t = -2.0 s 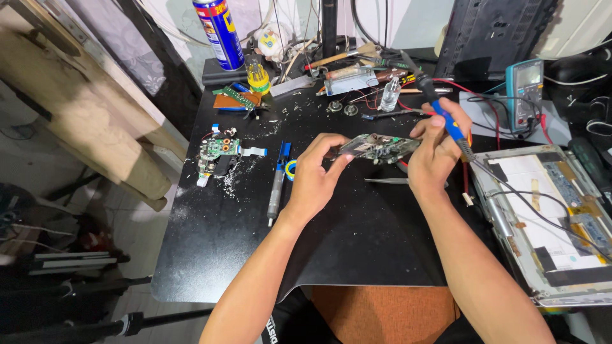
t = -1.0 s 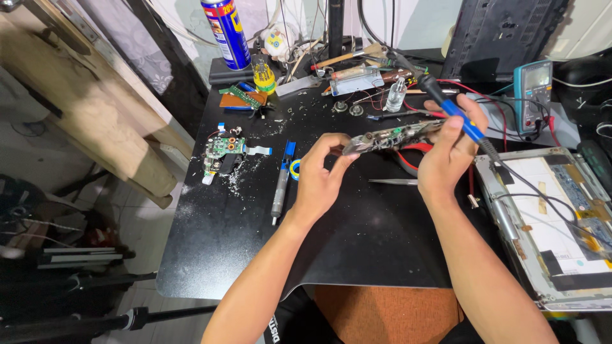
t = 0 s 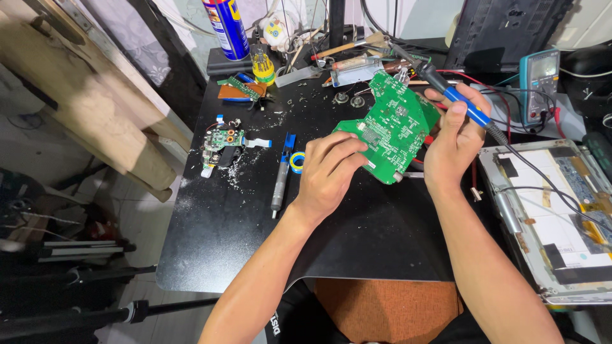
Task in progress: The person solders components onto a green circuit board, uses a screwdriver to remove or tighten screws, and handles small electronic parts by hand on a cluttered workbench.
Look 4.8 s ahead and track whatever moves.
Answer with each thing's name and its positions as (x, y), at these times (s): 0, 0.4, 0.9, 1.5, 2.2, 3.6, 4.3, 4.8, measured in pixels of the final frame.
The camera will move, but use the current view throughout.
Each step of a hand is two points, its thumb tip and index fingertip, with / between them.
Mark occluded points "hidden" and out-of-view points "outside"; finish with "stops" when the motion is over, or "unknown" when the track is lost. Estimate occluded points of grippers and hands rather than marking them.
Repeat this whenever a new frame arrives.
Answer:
large green circuit board: (390, 127) (388, 116) (373, 117) (391, 131) (390, 131) (374, 118) (374, 122) (351, 118)
left hand: (359, 161)/(363, 159) (356, 149)/(349, 140) (345, 137)/(340, 116) (340, 151)/(355, 142) (337, 152)/(357, 144) (345, 138)/(334, 117) (344, 140)/(336, 115) (324, 129)/(322, 114)
right hand: (460, 104)/(461, 88) (465, 102)/(465, 86) (467, 103)/(468, 87) (463, 107)/(461, 95) (466, 108)/(466, 91) (445, 105)/(466, 90) (422, 111)/(461, 89) (447, 103)/(461, 90)

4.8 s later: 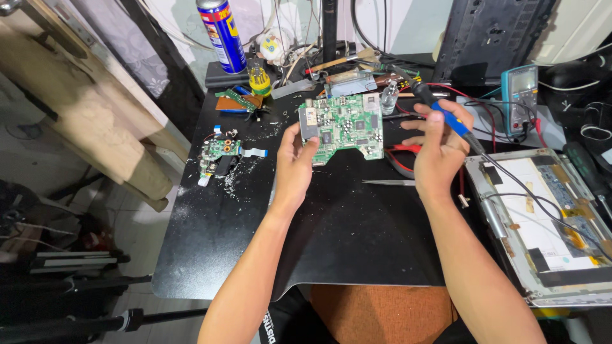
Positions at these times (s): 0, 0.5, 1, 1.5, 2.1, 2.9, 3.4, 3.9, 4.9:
large green circuit board: (341, 127) (330, 120) (328, 125) (342, 149) (347, 176) (346, 191) (343, 187) (350, 171) (350, 171)
blue-handled soldering iron: (435, 107) (441, 106) (441, 108) (445, 108) (440, 111) (432, 113) (430, 115) (431, 115) outside
left hand: (316, 138)/(313, 124) (306, 137)/(304, 124) (304, 137)/(302, 123) (319, 147)/(320, 134) (331, 155)/(326, 139) (336, 174)/(331, 156) (336, 172)/(331, 152) (325, 159)/(324, 145) outside
right hand: (432, 114)/(444, 101) (450, 114)/(450, 102) (452, 113)/(450, 105) (457, 113)/(454, 105) (453, 114)/(451, 106) (446, 114)/(441, 106) (444, 116)/(437, 111) (446, 115)/(439, 111) outside

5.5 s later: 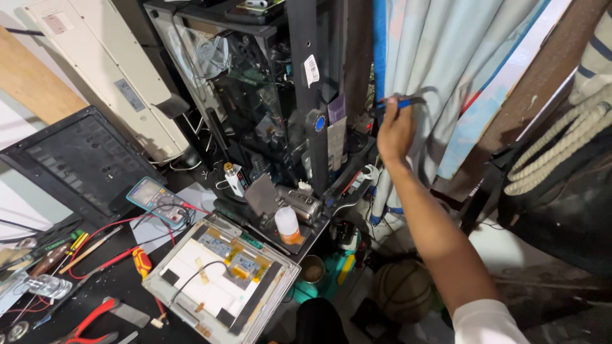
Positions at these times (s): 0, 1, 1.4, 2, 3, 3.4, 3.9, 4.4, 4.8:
blue-handled soldering iron: (390, 105) (352, 130) (352, 143) hidden hidden hidden hidden hidden hidden
left hand: (318, 290)/(317, 284) outside/(344, 333) outside outside outside outside outside outside outside
right hand: (395, 101)/(397, 99) (342, 142)/(355, 133) (334, 157)/(348, 146) (334, 219)/(327, 229) outside outside outside outside outside

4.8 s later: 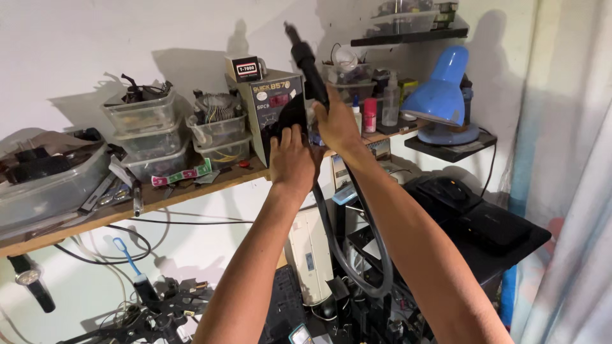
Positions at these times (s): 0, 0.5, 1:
black hot air gun wand with hose: (312, 75) (339, 63) (240, 160)
left hand: (326, 150)/(305, 146) (315, 144)/(307, 134) (232, 181)/(248, 161)
right hand: (318, 106)/(326, 87) (341, 106)/(355, 78) (250, 208)/(262, 168)

